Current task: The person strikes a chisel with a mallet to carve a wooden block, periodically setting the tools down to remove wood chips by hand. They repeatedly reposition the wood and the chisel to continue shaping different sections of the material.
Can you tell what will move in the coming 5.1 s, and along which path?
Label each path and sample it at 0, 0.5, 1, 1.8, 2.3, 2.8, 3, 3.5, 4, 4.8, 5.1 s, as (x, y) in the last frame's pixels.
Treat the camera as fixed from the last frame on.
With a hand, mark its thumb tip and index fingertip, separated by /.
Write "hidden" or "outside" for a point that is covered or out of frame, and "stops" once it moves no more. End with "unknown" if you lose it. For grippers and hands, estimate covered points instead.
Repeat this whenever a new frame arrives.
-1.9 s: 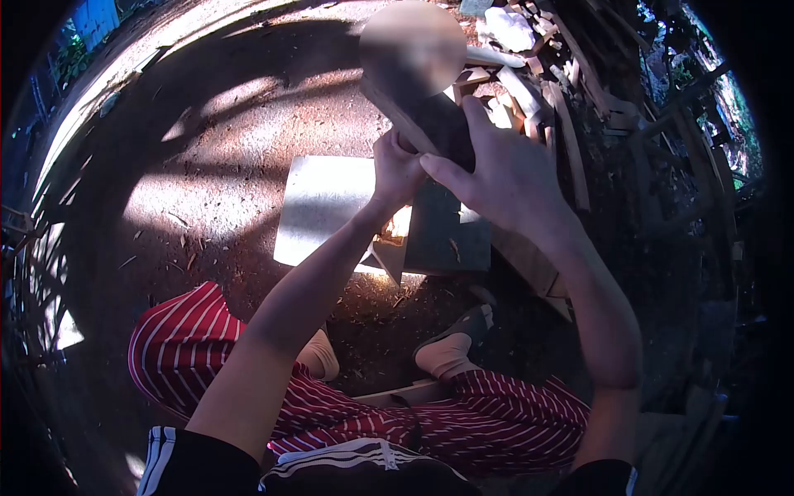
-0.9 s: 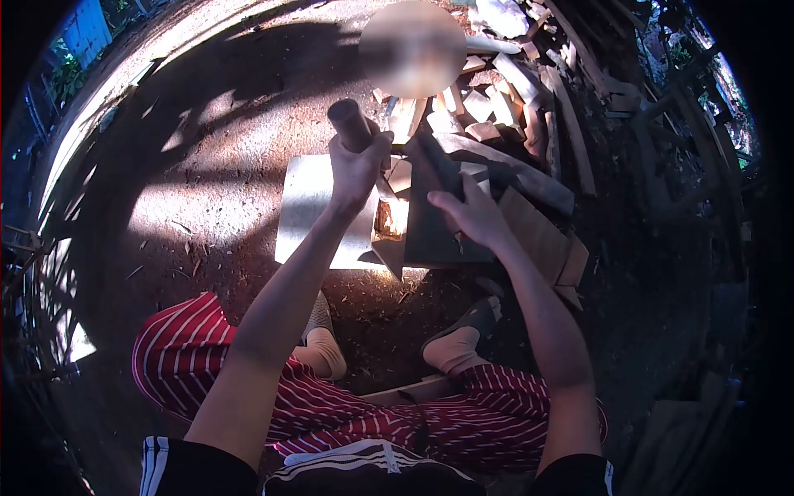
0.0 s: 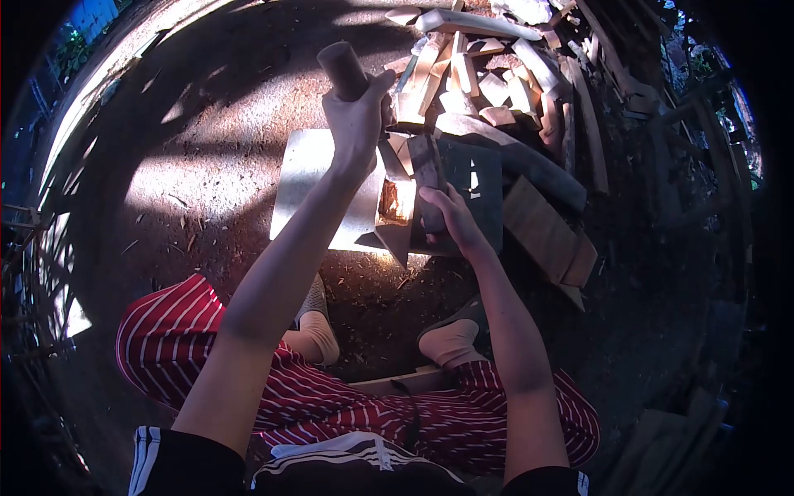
chisel with round wooden handle: (350, 82) (381, 92) (389, 92) (391, 90) (398, 92) (413, 92) (408, 91) (424, 116) (347, 92) (390, 99) (391, 94)
dark wooden block mallet: (429, 179) (428, 179) (428, 180) (428, 180) (427, 180) (522, 56) (464, 1) (464, 77) (429, 183) stops
left hand: (392, 77)/(376, 86) (423, 92)/(410, 109) (429, 90)/(414, 108) (429, 88)/(415, 104) (436, 94)/(423, 109) (442, 97)/(428, 105) (435, 96)/(427, 100) (453, 120)/(441, 119) (391, 79)/(372, 99) (422, 93)/(412, 112) (426, 93)/(413, 107)
right hand: (427, 190)/(426, 190) (427, 191)/(428, 188) (425, 194)/(436, 188) (427, 192)/(428, 192) (425, 194)/(436, 188) (521, 79)/(502, 90) (447, 56)/(479, 19) (475, 130)/(501, 96) (424, 198)/(435, 196) stops

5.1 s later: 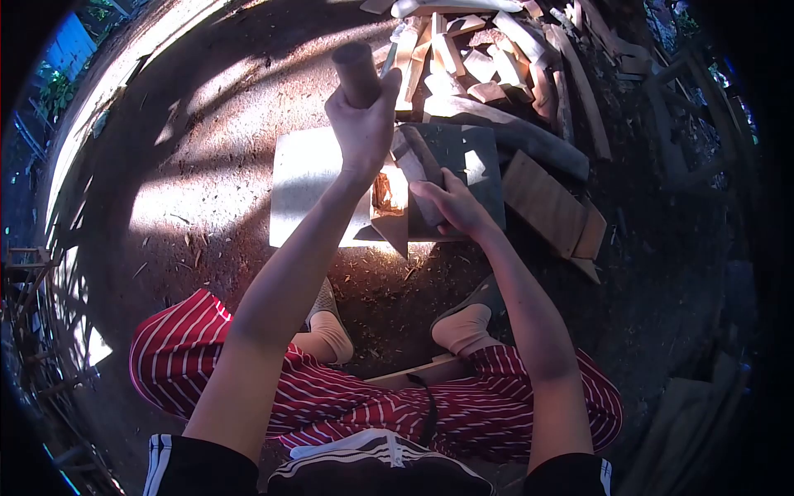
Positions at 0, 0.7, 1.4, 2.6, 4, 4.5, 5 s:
chisel with round wooden handle: (361, 84) (371, 79) (377, 82) (407, 93) (335, 77) (365, 86) (395, 91)
dark wooden block mallet: (419, 170) outside outside (465, 55) (422, 170) (513, 42) outside
left hand: (396, 77)/(386, 93) (401, 76)/(394, 83) (407, 87)/(398, 89) (438, 110)/(429, 108) (375, 79)/(365, 83) (397, 96)/(389, 101) (414, 98)/(407, 100)
right hand: (417, 185)/(427, 187) (377, 26)/outside (396, 56)/outside (466, 99)/(487, 78) (420, 187)/(432, 182) (503, 57)/(492, 59) (398, 40)/outside

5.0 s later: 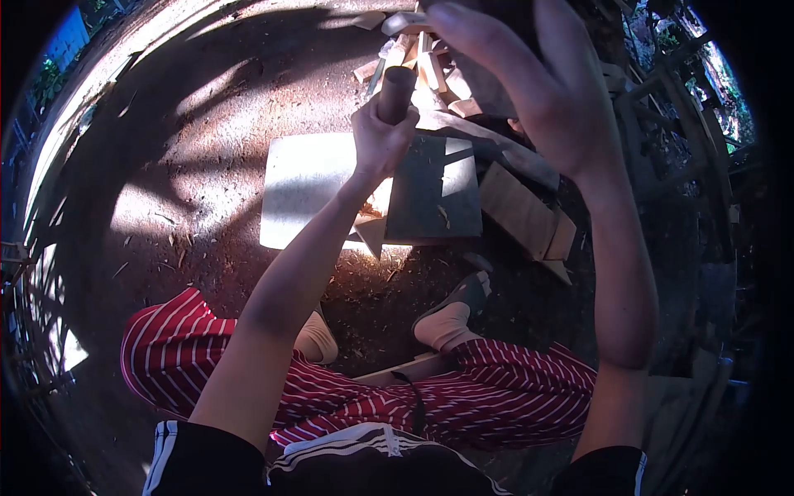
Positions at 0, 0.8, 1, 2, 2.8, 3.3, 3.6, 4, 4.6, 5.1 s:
chisel with round wooden handle: (395, 102) (382, 99) (387, 101) (397, 114) (337, 138) (355, 102) (361, 102) (373, 97) (372, 96) (385, 100)
dark wooden block mallet: (496, 27) (423, 42) (495, 41) (446, 72) (399, 162) (400, 167) (401, 168) (404, 169) (403, 169) (467, 82)
left hand: (411, 109)/(404, 110) (405, 108)/(399, 110) (407, 111)/(401, 114) (427, 129)/(419, 125) (380, 130)/(365, 142) (394, 100)/(379, 104) (398, 102)/(384, 107) (408, 98)/(393, 104) (406, 98)/(395, 116) (413, 113)/(403, 114)
right hand: (438, 62)/(454, 29) (442, 63)/(454, 26) (439, 41)/outside (450, 123)/(467, 100) (404, 192)/(424, 165) (405, 193)/(425, 166) (406, 192)/(425, 173) (407, 193)/(426, 172) (405, 193)/(426, 173) (464, 99)/(456, 110)

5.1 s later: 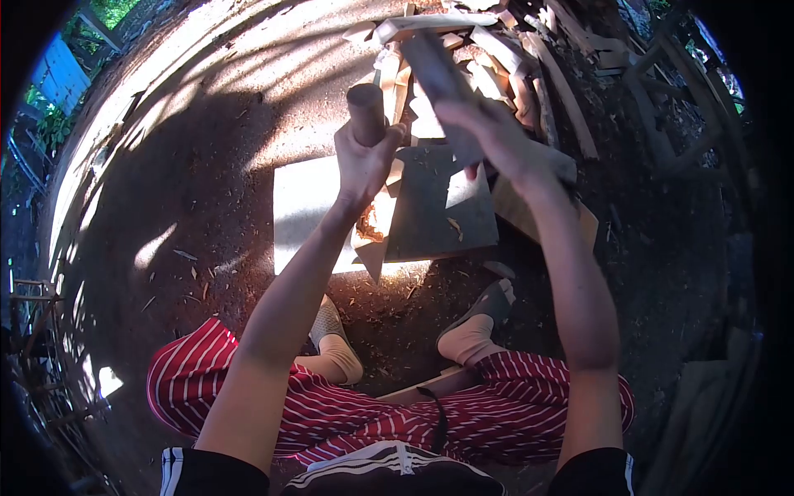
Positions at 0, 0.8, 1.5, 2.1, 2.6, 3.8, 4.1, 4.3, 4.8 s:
chisel with round wooden handle: (367, 122) (382, 120) (394, 113) (403, 127) (401, 119) (366, 145) (326, 196) (299, 168) (344, 142)
dark wooden block mallet: (444, 89) (381, 47) (430, 23) (415, 82) (524, 67) (429, 91) (411, 171) (401, 181) (402, 183)
left hand: (399, 130)/(389, 133) (405, 134)/(402, 131) (411, 128)/(406, 129) (419, 134)/(413, 131) (421, 139)/(416, 132) (395, 151)/(385, 147) (361, 167)/(350, 174) (340, 148)/(327, 154) (378, 136)/(367, 139)
right hand: (441, 110)/(441, 121) (406, 104)/(439, 58) (417, 84)/(448, 42) (430, 114)/(461, 80) (438, 107)/(469, 86) (435, 167)/(460, 118) (410, 202)/(438, 179) (408, 215)/(431, 193) (406, 216)/(430, 190)

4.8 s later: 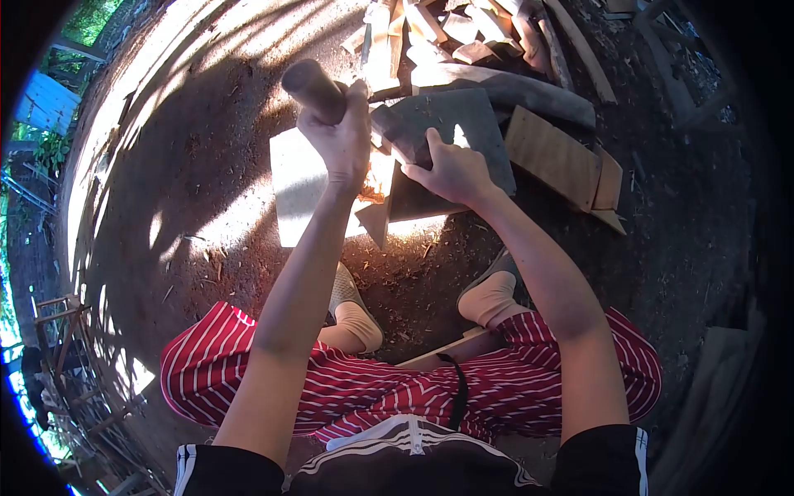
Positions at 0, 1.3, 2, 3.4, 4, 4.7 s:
chisel with round wooden handle: (323, 99) (351, 114) (344, 102) (318, 82) (324, 82) (355, 73)
dark wooden block mallet: (402, 135) (336, 61) (411, 135) (399, 129) (400, 129) outside
left hand: (361, 86)/(348, 92) (386, 99)/(373, 96) (387, 110)/(376, 113) (365, 81)/(356, 91) (369, 83)/(360, 88) (387, 79)/(380, 86)
right hand: (410, 170)/(434, 140) (373, 128)/(409, 40) (410, 157)/(431, 134) (407, 162)/(432, 135) (406, 163)/(432, 136) (374, 21)/outside

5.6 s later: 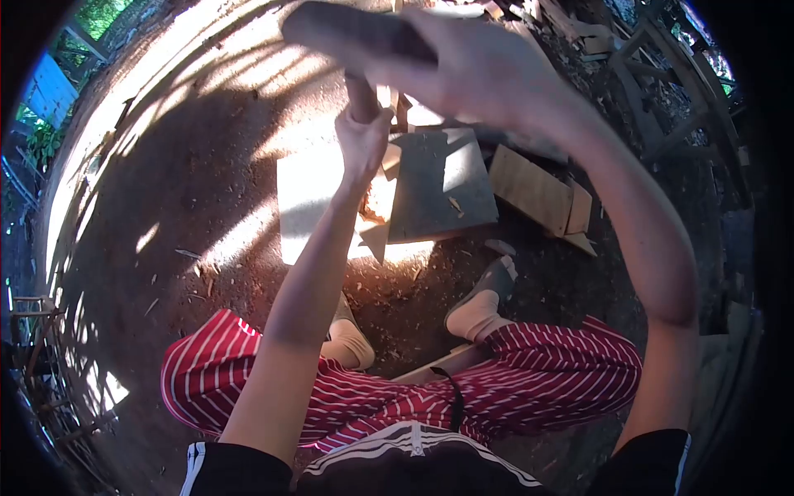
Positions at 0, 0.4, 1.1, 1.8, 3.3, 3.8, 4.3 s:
chisel with round wooden handle: (362, 102) (363, 105) (368, 112) (375, 110) (327, 92) (340, 102) (357, 106)
dark wooden block mallet: (362, 40) (371, 35) (386, 26) (443, 54) (396, 161) stops
left hand: (388, 105)/(382, 107) (388, 116)/(384, 118) (394, 121)/(388, 125) (400, 124)/(396, 123) (373, 99)/(361, 108) (377, 107)/(367, 109) (390, 114)/(381, 118)
right hand: (379, 91)/(405, 40) (379, 54)/(401, 18) (383, 88)/(412, 51) (390, 55)/(410, 42) (402, 189)/(424, 172) stops

